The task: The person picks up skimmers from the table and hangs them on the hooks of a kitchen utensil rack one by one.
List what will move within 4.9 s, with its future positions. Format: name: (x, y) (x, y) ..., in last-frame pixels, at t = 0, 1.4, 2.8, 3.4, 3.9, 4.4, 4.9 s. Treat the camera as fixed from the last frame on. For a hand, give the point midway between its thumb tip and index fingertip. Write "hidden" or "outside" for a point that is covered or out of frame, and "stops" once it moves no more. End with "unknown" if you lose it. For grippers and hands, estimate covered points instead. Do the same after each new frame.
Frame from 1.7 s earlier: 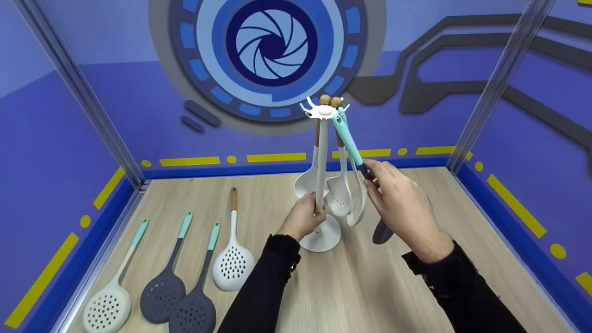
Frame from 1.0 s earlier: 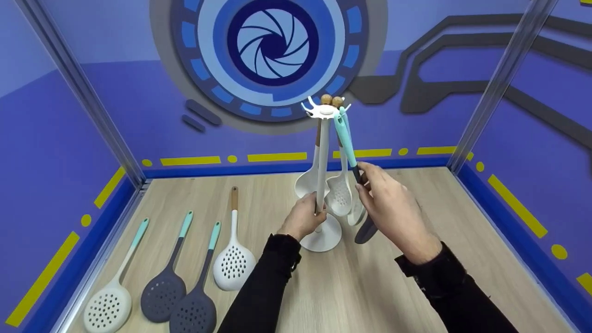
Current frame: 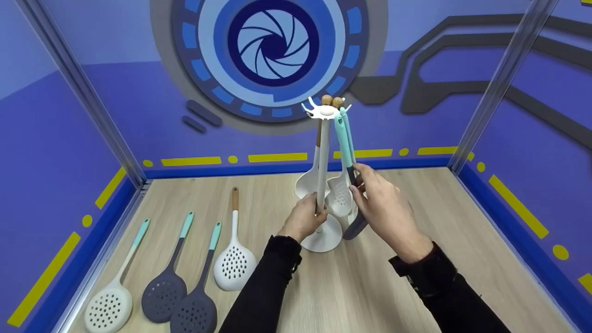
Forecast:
left hand: (328, 213) (327, 215) (330, 212) (329, 211) (328, 210) (320, 216) (305, 216)
right hand: (354, 180) (354, 181) (337, 189) (330, 184) stops

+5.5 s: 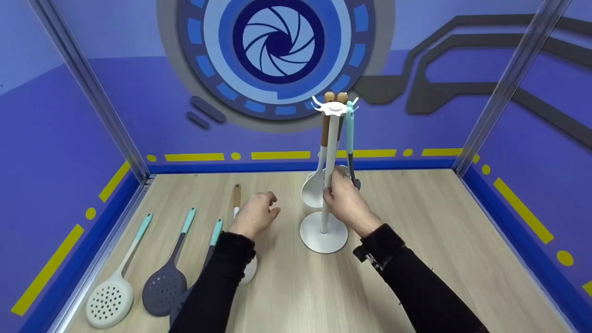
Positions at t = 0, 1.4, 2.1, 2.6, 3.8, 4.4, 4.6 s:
white skimmer with wooden handle: (236, 235) (237, 236) (237, 234) (241, 225) (246, 195) (251, 184) (253, 179)
left hand: (281, 208) (240, 217) (242, 224) (248, 218) (257, 190) (260, 181) (262, 176)

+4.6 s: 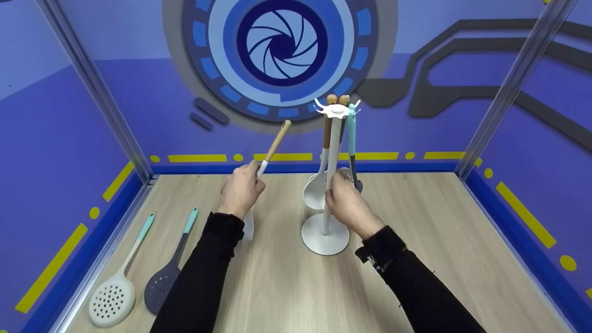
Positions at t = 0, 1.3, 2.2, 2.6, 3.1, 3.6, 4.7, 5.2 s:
white skimmer with wooden handle: (255, 180) (267, 160) (274, 153) (274, 152) (274, 152) (277, 154) (290, 162) (292, 164)
left hand: (264, 178) (273, 158) (281, 152) (282, 152) (284, 153) (286, 156) (294, 165) (296, 165)

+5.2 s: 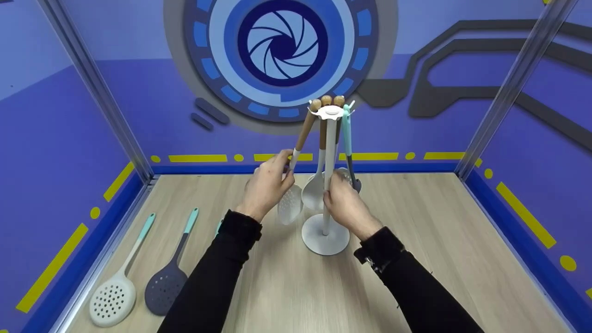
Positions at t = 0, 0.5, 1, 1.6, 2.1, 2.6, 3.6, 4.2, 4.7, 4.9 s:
left hand: (297, 165) (292, 167) (272, 182) (257, 201) (245, 215) (233, 227) (218, 255) stops

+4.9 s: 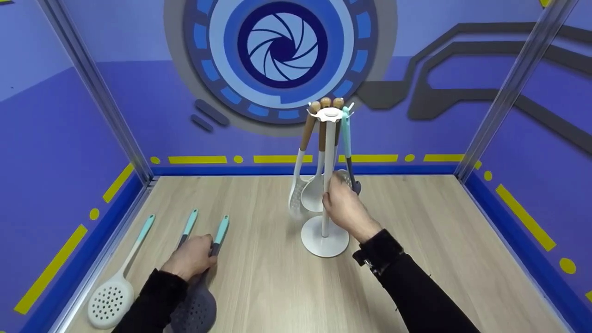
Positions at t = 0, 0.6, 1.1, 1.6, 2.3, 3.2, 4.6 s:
dark gray skimmer with teal handle: (205, 273) (213, 260) (225, 246) (238, 234) (248, 214) (262, 196) (276, 174)
left hand: (218, 257) (225, 244) (237, 233) (250, 225) (259, 210) (272, 194) (286, 170)

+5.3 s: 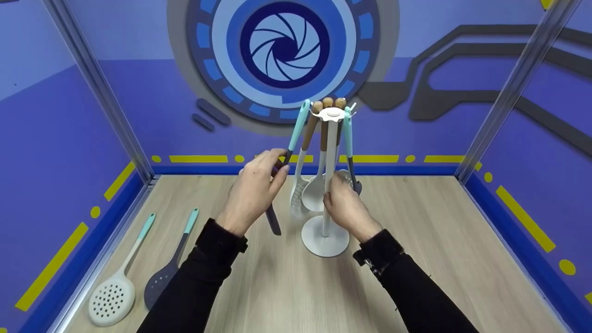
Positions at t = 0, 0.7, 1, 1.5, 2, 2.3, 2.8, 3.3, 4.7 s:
dark gray skimmer with teal handle: (281, 166) (285, 168) (286, 170) (288, 172) (289, 173) (291, 172) (294, 172) stops
left hand: (292, 164) (294, 166) (295, 169) (298, 170) (298, 171) (299, 174) (298, 179) (296, 185) (264, 200)

